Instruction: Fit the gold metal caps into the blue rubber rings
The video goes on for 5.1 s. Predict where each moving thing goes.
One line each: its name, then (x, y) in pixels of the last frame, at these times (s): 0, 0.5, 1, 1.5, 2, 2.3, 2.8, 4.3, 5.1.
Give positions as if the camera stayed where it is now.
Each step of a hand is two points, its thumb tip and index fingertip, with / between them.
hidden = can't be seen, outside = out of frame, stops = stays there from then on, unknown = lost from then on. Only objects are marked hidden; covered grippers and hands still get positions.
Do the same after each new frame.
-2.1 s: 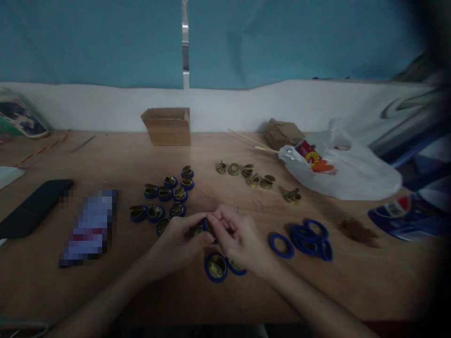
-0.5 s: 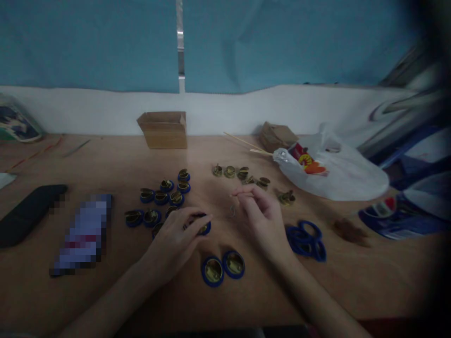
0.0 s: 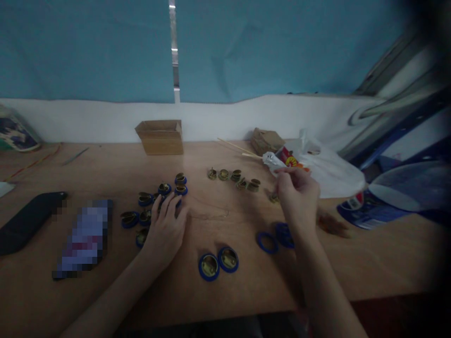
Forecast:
gold metal cap: (241, 182) (241, 184) (201, 233) (205, 231) (199, 227) (202, 224) (202, 227) (202, 240) (204, 226)
blue rubber ring: (266, 242) (266, 242) (266, 242) (264, 239) (220, 216) (205, 223) (205, 225) (208, 238) (207, 225)
left hand: (186, 216)/(189, 208) (193, 226)/(204, 220) (202, 231)/(205, 216) (202, 230)/(202, 219) (200, 226)/(202, 213) (199, 224)/(201, 213) (200, 222)/(211, 213) (205, 230)/(215, 229) (204, 233)/(209, 211)
right hand: (278, 174)/(273, 173) (242, 181)/(240, 184) (214, 227)/(213, 234) (262, 241)/(258, 229) (224, 227)/(223, 222) (207, 237)/(215, 219) (211, 235)/(210, 214) (217, 234)/(213, 233) (214, 233)/(209, 224)

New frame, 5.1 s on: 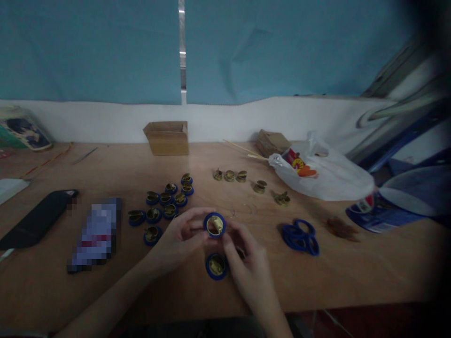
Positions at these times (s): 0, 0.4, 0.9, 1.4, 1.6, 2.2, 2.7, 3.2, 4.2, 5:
gold metal cap: (215, 225) (215, 224) (207, 215) (204, 220) (206, 223) (207, 223) (207, 222) (206, 220) (204, 221) (205, 224)
blue rubber ring: (215, 225) (215, 224) (206, 220) (203, 220) (206, 225) (206, 225) (206, 224) (204, 221) (204, 221) (207, 224)
left hand: (213, 233)/(217, 212) (214, 233)/(219, 209) (211, 222)/(204, 217) (205, 224)/(207, 207) (207, 230)/(206, 210) (208, 230)/(206, 213) (211, 237)/(206, 212) (211, 234)/(203, 210) (210, 235)/(201, 209) (213, 236)/(213, 210)
right hand: (222, 233)/(217, 224) (223, 234)/(218, 220) (263, 200)/(262, 197) unknown

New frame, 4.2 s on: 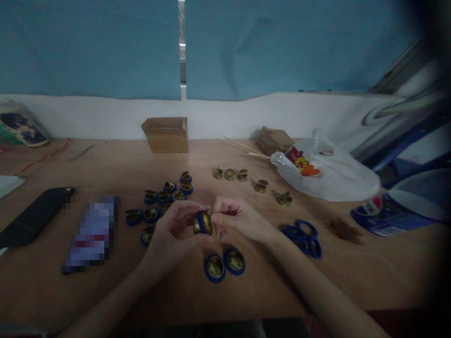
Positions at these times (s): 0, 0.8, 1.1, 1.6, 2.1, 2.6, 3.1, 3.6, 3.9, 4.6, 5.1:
left hand: (209, 237)/(200, 210) (211, 238)/(212, 212) (213, 239)/(214, 217) (211, 238)/(213, 219) (208, 236)/(210, 219) (207, 236)/(210, 220) (207, 237)/(204, 206) (204, 240)/(203, 213) (202, 239)/(202, 213) (196, 215)/(204, 207) (198, 214)/(207, 207)
right hand: (210, 217)/(219, 223) (208, 227)/(222, 231) (209, 228)/(219, 229) (212, 225)/(220, 227) (226, 207)/(233, 214) (222, 206)/(225, 214) (208, 222)/(213, 230) (204, 225)/(213, 230) (203, 224)/(212, 231) (203, 209)/(211, 225) (204, 210)/(211, 225)

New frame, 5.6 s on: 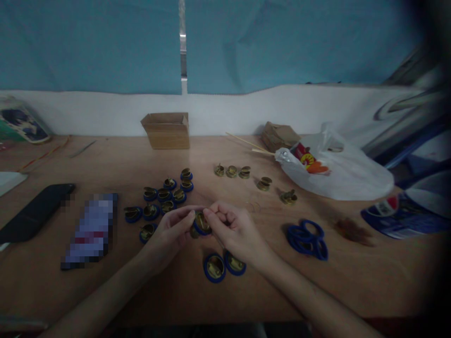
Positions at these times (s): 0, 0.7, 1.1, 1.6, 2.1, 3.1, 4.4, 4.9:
gold metal cap: (202, 222) (201, 225) (201, 223) (198, 220) (197, 218) (201, 220) (201, 211) (197, 217)
blue rubber ring: (202, 223) (201, 226) (200, 224) (199, 219) (197, 217) (200, 221) (201, 205) (196, 211)
left hand: (197, 213)/(206, 206) (198, 214)/(208, 207) (198, 214)/(207, 206) (201, 223)/(207, 206) (199, 220)/(205, 205) (199, 216)/(206, 203) (194, 209)/(198, 202) (187, 212)/(192, 211)
right hand: (204, 210)/(210, 225) (204, 215)/(207, 227) (202, 214)/(206, 228) (203, 215)/(207, 227) (199, 215)/(204, 230) (204, 217)/(211, 206) (212, 212)/(205, 207) (212, 218)/(198, 209)

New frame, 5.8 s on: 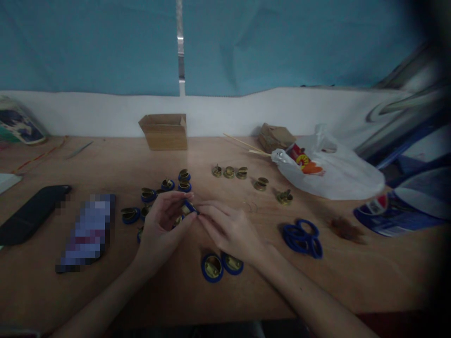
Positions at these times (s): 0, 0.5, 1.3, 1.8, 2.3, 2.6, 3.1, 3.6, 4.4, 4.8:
gold metal cap: (186, 212) (191, 211) (199, 222) (197, 216) (203, 222) (203, 229) (203, 231) (201, 229) (199, 227) (193, 214)
blue rubber ring: (189, 207) (194, 211) (198, 222) (199, 215) (205, 223) (204, 230) (204, 232) (202, 230) (200, 228) (193, 216)
left hand: (195, 214)/(186, 197) (197, 215)/(200, 200) (195, 207)/(208, 210) (205, 220)/(208, 210) (205, 230)/(217, 222) (205, 240)/(217, 229) (206, 238)/(213, 219) (207, 238)/(206, 215) (203, 233)/(206, 215) (188, 220)/(200, 202)
right hand: (203, 219)/(194, 214) (200, 224)/(196, 221) (226, 191)/(235, 209) (227, 192)/(226, 194) (221, 208)/(221, 202) (222, 207)/(221, 203) (222, 207)/(221, 205) (223, 206)/(222, 204) (224, 206)/(224, 205) (225, 202)/(223, 200)

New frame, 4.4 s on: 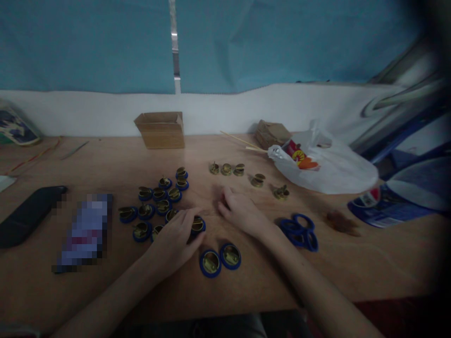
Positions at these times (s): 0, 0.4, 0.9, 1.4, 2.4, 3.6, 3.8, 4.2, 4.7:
gold metal cap: (197, 223) (190, 211) stops
blue rubber ring: (197, 225) (191, 213) stops
gold metal cap: (226, 169) (226, 169) (226, 169) (224, 168) (197, 264) (216, 279) (215, 281) (208, 281) (214, 278)
left hand: (201, 230)/(203, 212) (185, 217)/(197, 199) (200, 232)/(212, 230) (197, 227)/(209, 226) (205, 270)/(189, 232) (202, 274)/(221, 270) (202, 275)/(225, 272) (198, 287)/(205, 266) (205, 281)/(217, 266)
right hand: (221, 203)/(221, 202) (223, 198)/(220, 197) (235, 184)/(227, 185) (227, 164)/(226, 169) (245, 277)/(258, 264) (226, 270)/(225, 276) (225, 276)/(224, 281) (218, 278)/(226, 289) (220, 273)/(226, 290)

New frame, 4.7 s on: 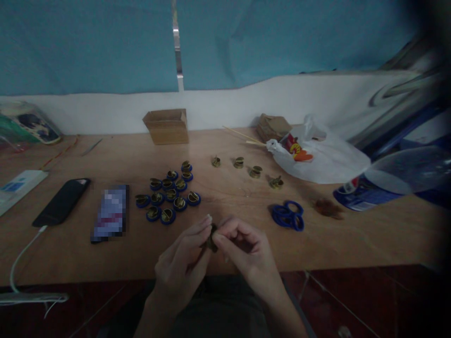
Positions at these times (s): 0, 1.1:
left hand: (206, 247)/(214, 232) (219, 256)/(218, 233)
right hand: (215, 236)/(220, 247) (228, 239)/(222, 240)

